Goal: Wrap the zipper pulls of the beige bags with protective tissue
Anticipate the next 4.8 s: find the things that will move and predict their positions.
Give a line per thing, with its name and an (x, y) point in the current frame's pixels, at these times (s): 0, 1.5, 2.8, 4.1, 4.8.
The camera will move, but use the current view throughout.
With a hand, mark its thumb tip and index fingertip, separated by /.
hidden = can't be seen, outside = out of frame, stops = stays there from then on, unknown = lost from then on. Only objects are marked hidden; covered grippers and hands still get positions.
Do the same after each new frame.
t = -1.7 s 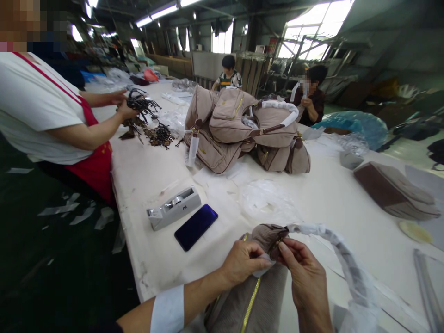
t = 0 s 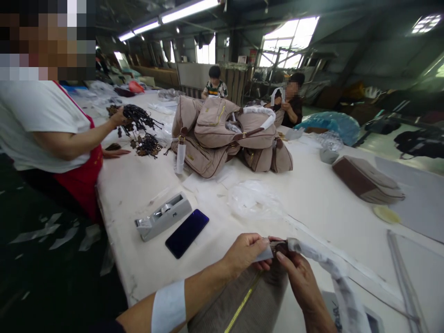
beige bag with gold zipper: (250, 296) (256, 289) (262, 289) (270, 310) (265, 314)
white tissue piece: (264, 253) (264, 242) (269, 258) (276, 258) (275, 258)
left hand: (270, 238)/(269, 250) (264, 244)/(269, 248) (271, 248)/(270, 256) (280, 262)/(271, 265) (276, 260)/(269, 263)
right hand: (277, 251)/(271, 239) (270, 247)/(266, 238) (287, 271)/(275, 257) outside outside

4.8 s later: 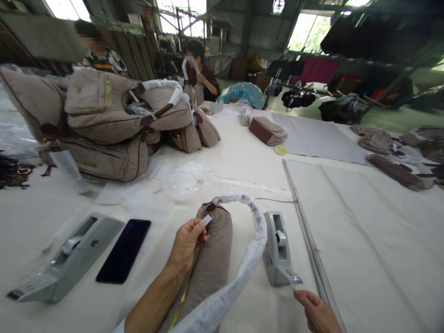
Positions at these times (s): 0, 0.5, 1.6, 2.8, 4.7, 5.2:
beige bag with gold zipper: (205, 268) (194, 269) (187, 264) (191, 251) (197, 257) (173, 266)
white tissue piece: (206, 221) (206, 223) (204, 230) (211, 242) hidden hidden
left hand: (206, 222)/(204, 228) (204, 226)/(203, 231) (204, 229)/(205, 234) (208, 244)/(211, 243) (209, 320)/(205, 281) (151, 241)/(157, 234)
right hand: (291, 293)/(299, 308) (232, 251)/(240, 261) (209, 227)/(221, 234) (216, 237)/(213, 241) unknown

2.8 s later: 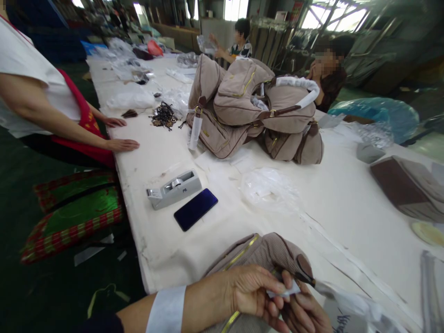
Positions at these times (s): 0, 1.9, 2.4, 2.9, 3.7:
beige bag with gold zipper: (257, 273) (255, 281) (232, 266) (234, 250) (228, 241)
white tissue piece: hidden hidden hidden (275, 226) (260, 214)
left hand: (286, 292)/(287, 293) outside/(256, 318) (225, 226)/(230, 223) (223, 240)/(232, 240) (226, 229)/(232, 233)

